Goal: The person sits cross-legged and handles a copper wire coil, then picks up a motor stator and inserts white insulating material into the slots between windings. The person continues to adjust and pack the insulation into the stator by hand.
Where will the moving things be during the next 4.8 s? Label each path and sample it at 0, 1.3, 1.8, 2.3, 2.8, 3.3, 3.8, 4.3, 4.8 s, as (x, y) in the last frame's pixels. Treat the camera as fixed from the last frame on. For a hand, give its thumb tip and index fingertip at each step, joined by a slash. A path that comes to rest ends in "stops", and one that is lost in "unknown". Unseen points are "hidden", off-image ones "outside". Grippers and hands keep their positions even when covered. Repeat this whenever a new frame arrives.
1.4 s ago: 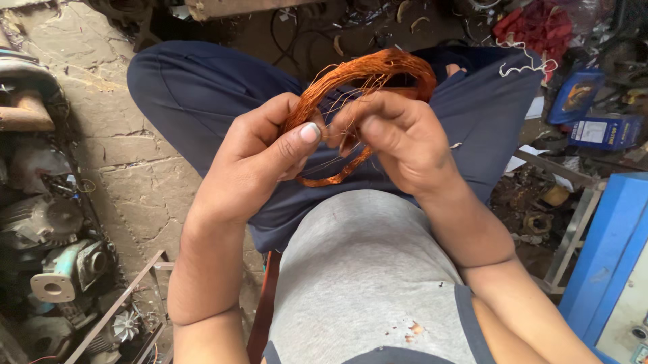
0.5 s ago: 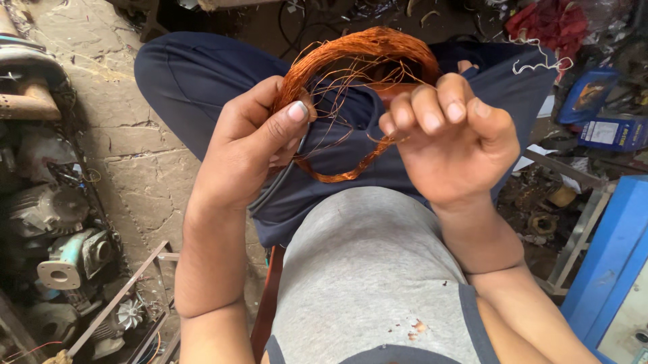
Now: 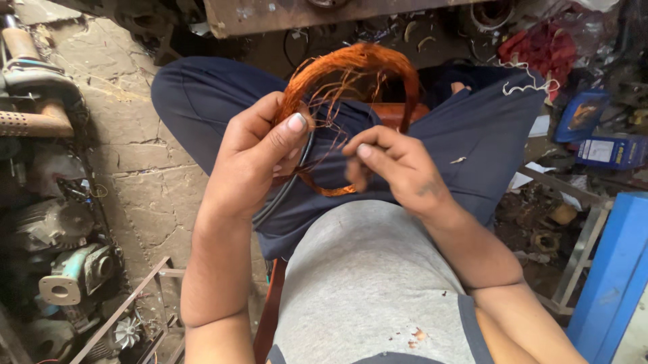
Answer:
copper wire coil: (349, 113) (344, 11) (408, 45) (447, 78) (435, 93) (424, 62) outside outside (379, 3)
left hand: (298, 116)/(305, 124) (302, 47)/(328, 50) (428, 122)/(424, 70) (393, 151)/(348, 68) (353, 101)/(355, 101) (330, 62)/(345, 87) (278, 4)/(309, 25) (247, 7)/(279, 23) (282, 41)/(281, 15)
right hand: (361, 148)/(347, 151) (401, 98)/(375, 100) (423, 66)/(403, 63) (440, 57)/(416, 57) (451, 54)/(426, 48) (384, 105)/(369, 96) (424, 133)/(436, 122) (432, 127)/(442, 64) (477, 100)/(445, 81)

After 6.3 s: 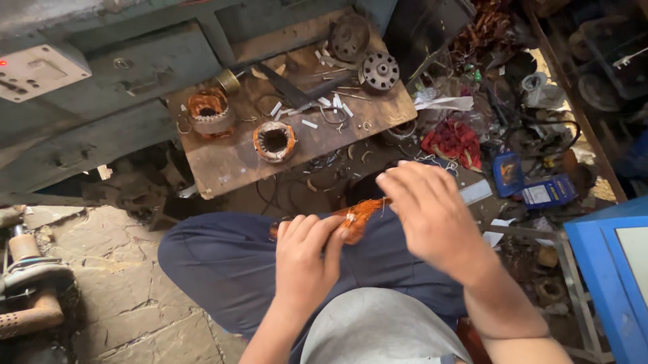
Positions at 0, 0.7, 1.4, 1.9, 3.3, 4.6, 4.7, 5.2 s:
copper wire coil: (339, 220) (353, 275) (345, 275) (392, 210) (453, 209) (427, 204) (429, 198) (387, 168)
left hand: (346, 228)/(341, 219) (358, 304)/(354, 293) (341, 299)/(326, 290) (353, 219)/(364, 220) (450, 252)/(442, 245) (384, 217)/(393, 231) (385, 218)/(394, 232) (388, 234)/(379, 226)
right hand: (395, 207)/(384, 183) (363, 317)/(361, 273) (385, 256)/(395, 236) (411, 153)/(416, 148) (468, 153)/(470, 160) (415, 160)/(424, 149) (396, 176)/(406, 161) (396, 179)/(407, 170)

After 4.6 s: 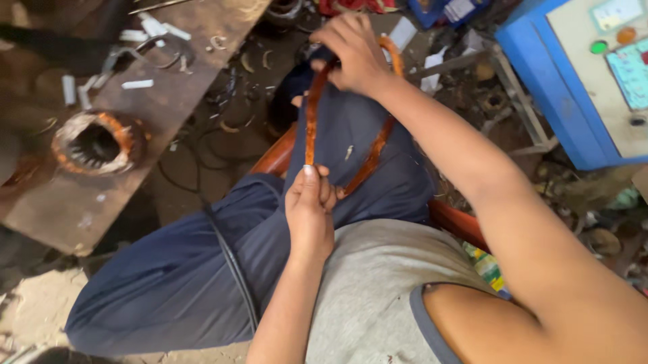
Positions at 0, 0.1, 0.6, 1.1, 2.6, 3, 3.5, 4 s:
copper wire coil: (352, 116) (349, 111) (268, 120) (289, 173) (204, 148) (190, 157) (191, 146) (196, 169)
left hand: (309, 166)/(328, 175) (311, 167)/(329, 175) (316, 204)/(301, 199) (317, 220)/(303, 221) (208, 210)/(194, 181) (195, 211)/(193, 171) (203, 207)/(204, 169) (207, 206)/(203, 174)
right hand: (315, 60)/(318, 40) (300, 100)/(299, 76) (288, 128)/(293, 113) (311, 183)/(297, 170) (313, 74)/(306, 83) (309, 78)/(304, 80) (309, 67)/(310, 45) (265, 208)/(250, 220)

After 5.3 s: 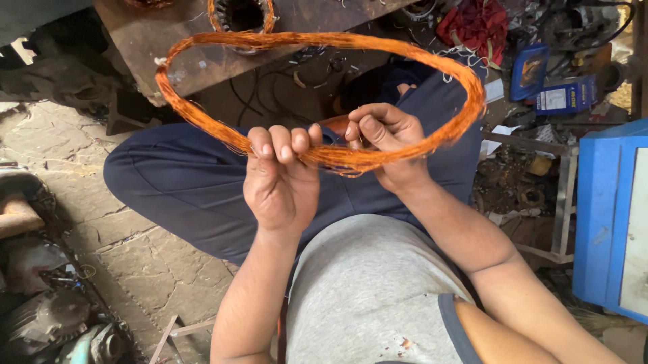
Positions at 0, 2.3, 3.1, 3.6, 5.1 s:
copper wire coil: (320, 101) hidden outside stops
motor stator with white insulation: (241, 14) (249, 28) stops
left hand: (258, 155)/(266, 156) (256, 81)/outside (210, 33)/(203, 7) (204, 28)/(194, 7) (189, 31)/(178, 11)

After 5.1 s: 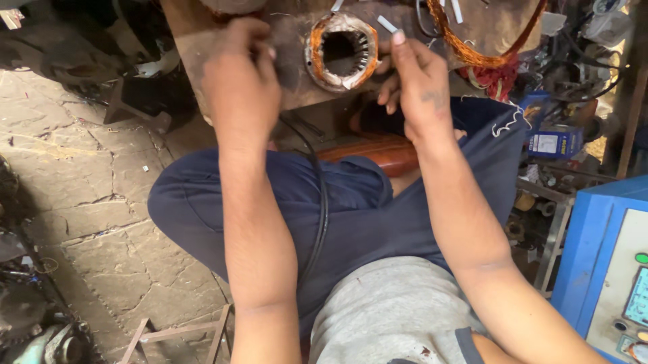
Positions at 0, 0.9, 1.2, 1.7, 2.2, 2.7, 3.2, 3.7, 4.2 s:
motor stator with white insulation: (341, 52) (339, 48) (340, 48) (373, 79) (406, 120) (426, 134) (431, 138) (430, 141) (431, 120)
left hand: (268, 49)/(264, 27) (346, 95)/(306, 12) (348, 88)/(309, 17) (399, 127)/(338, 41) (425, 180)/(378, 73) (442, 187)/(393, 89) (440, 182)/(374, 119) (447, 178)/(391, 132) (462, 151)/(409, 94)
right hand: (399, 40)/(382, 51) (414, 35)/(410, 37) (441, 73)/(441, 72) (420, 179)/(421, 178) (397, 179)/(402, 172) (397, 182)/(397, 173) (399, 181)/(397, 164) (414, 217)/(461, 195) (420, 152)/(452, 121)

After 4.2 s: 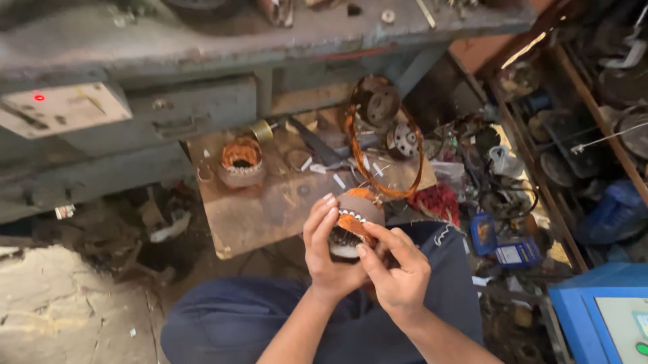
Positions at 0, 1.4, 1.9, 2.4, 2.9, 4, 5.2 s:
motor stator with white insulation: (354, 224) (352, 226) (356, 232) (369, 231) (348, 218) (365, 237) (361, 252)
left hand: (380, 240)/(334, 211) (366, 237)/(345, 214) (375, 243)/(336, 222) (389, 267)/(319, 210) (371, 264)/(323, 192) (386, 284)/(342, 214) (368, 306)/(344, 221)
right hand: (362, 248)/(369, 225) (360, 239)/(360, 217) (373, 243)/(385, 211) (386, 242)/(390, 214) (391, 242)/(383, 216) (386, 263)/(387, 260) (382, 279)/(389, 278)

